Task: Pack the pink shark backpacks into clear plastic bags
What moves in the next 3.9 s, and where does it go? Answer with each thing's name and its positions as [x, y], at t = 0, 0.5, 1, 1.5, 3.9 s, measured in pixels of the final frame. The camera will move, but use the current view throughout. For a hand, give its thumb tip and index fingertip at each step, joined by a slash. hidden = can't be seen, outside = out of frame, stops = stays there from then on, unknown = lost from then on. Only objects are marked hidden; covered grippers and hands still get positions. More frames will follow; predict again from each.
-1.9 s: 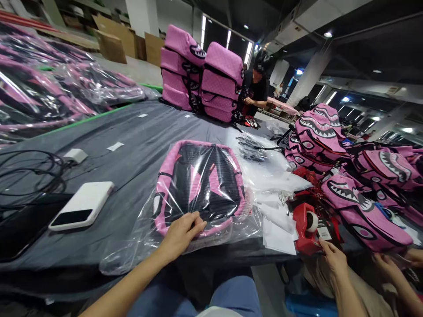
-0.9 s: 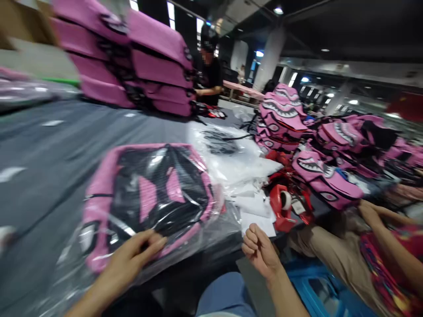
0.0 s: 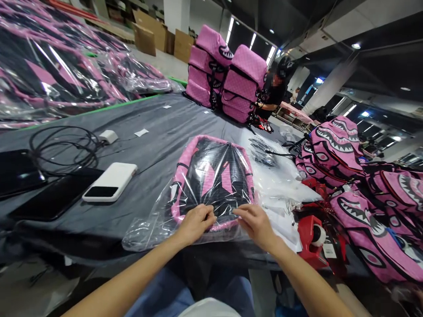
left hand: [214, 217]/[209, 223] [211, 227]/[208, 227] [142, 237]/[136, 229] [157, 211]/[152, 208] [187, 220]/[183, 221]
right hand: [239, 214]/[234, 208] [223, 228]/[225, 209] [223, 230]/[225, 210] [222, 229]/[224, 210] [262, 236]/[257, 244]

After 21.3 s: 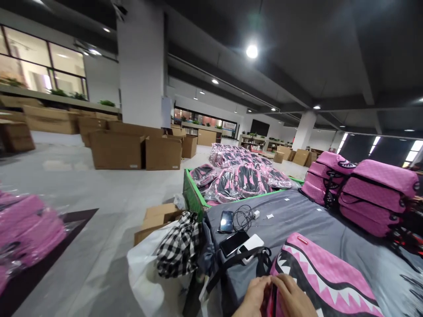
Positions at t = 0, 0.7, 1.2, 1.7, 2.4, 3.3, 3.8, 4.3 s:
pink shark backpack: [321, 282] [327, 311] outside outside outside outside outside outside
left hand: [272, 273]/[268, 284] [275, 301]/[259, 309] outside outside outside outside outside outside
right hand: [283, 295]/[267, 280] [278, 282]/[269, 284] [304, 309]/[297, 297] outside outside outside outside outside

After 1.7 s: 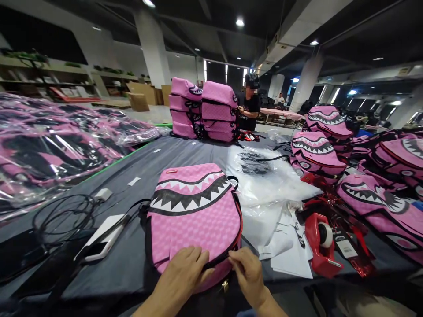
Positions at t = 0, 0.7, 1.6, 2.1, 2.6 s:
pink shark backpack: [195, 216] [189, 222] [196, 216] stops
left hand: [209, 259]/[208, 263] [215, 301]/[221, 291] [244, 254]/[237, 273] [237, 251]/[235, 268] [214, 290]/[218, 287]
right hand: [235, 254]/[229, 254] [238, 267]/[236, 252] [233, 264]/[236, 277] [225, 294]/[223, 298] [191, 302]/[198, 316]

